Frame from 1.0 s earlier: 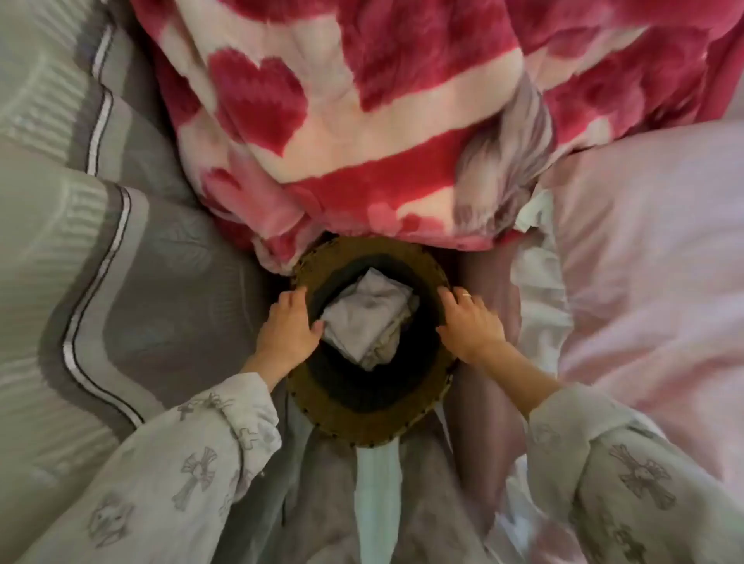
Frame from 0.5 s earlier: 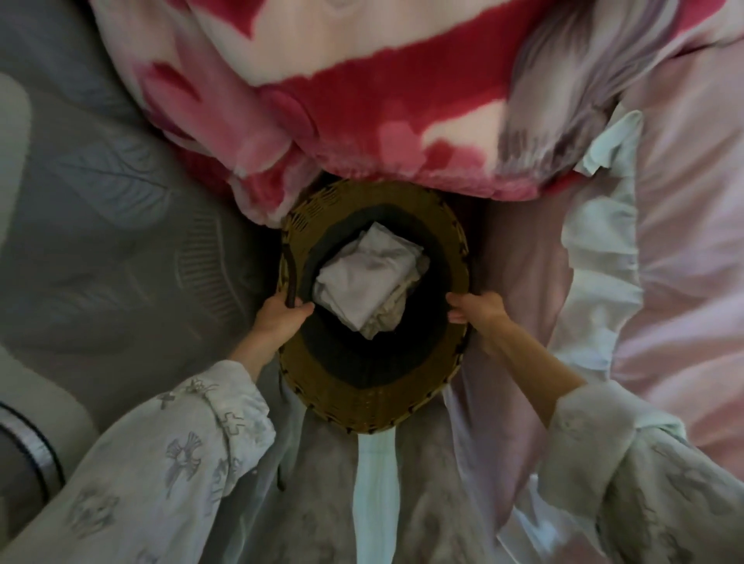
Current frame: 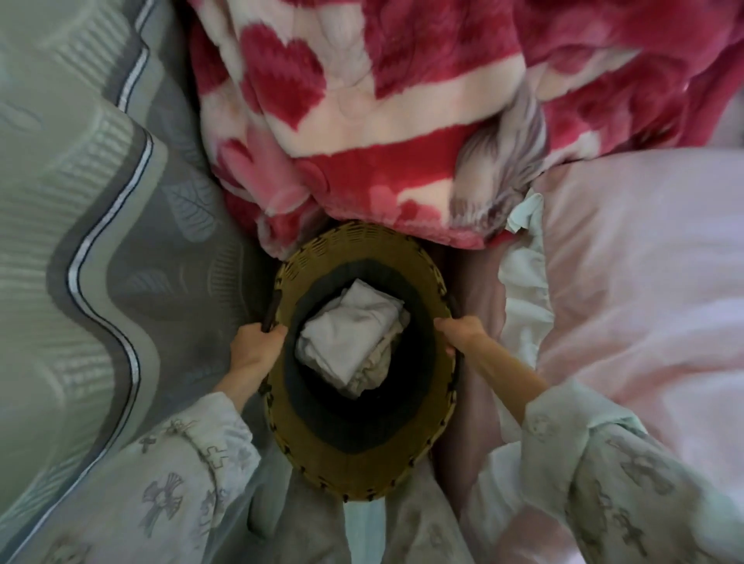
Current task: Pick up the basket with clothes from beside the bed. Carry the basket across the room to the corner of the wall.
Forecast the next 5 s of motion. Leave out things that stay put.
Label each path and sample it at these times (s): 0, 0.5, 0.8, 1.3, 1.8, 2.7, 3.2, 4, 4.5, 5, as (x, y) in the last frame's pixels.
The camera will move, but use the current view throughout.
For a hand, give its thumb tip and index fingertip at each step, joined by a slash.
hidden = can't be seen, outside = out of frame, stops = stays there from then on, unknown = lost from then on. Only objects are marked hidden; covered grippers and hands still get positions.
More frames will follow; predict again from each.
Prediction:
woven laundry basket with clothes: (359, 359) (322, 509) outside hidden hidden hidden hidden hidden hidden hidden
left hand: (282, 326)/(280, 336) (238, 373)/(223, 397) (197, 482)/(179, 515) unknown
right hand: (437, 321)/(444, 335) (471, 427)/(470, 458) outside unknown

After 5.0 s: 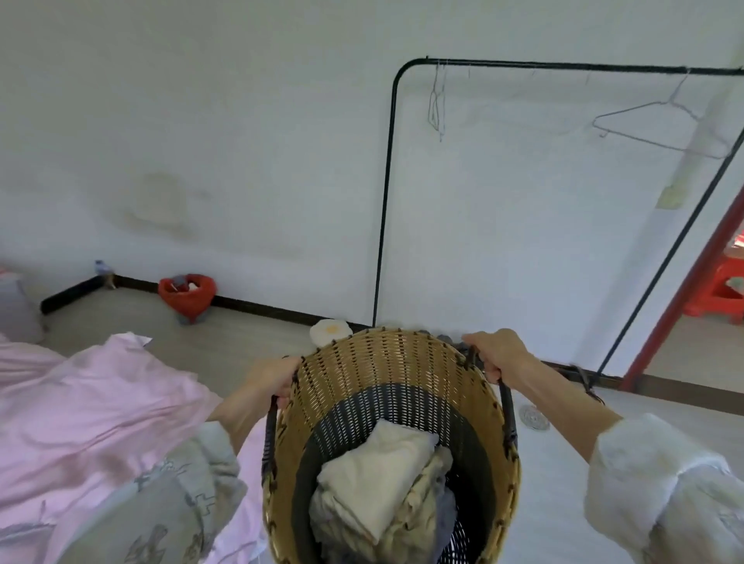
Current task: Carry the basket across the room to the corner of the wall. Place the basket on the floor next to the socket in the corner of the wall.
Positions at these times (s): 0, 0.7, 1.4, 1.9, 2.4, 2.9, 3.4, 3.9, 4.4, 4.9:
woven laundry basket with clothes: (391, 456) (337, 276) (242, 240) (173, 220) (115, 208) (69, 201) (47, 200) (42, 204) (55, 223) (62, 243)
left hand: (303, 366)/(295, 371) (282, 249)/(282, 248) (188, 227)/(191, 224) (119, 214)/(124, 210) (60, 201)/(61, 198) (18, 195)/(18, 192) (3, 200)/(4, 198) (6, 208)/(5, 206) (24, 230)/(24, 228) (34, 251)/(35, 250)
right hand: (464, 341)/(481, 348) (356, 230)/(363, 228) (247, 207)/(253, 205) (178, 196)/(181, 193) (122, 186)/(122, 182) (80, 182)/(80, 180) (59, 184)/(61, 181) (60, 192)/(60, 190) (75, 215)/(76, 215) (80, 235)/(84, 236)

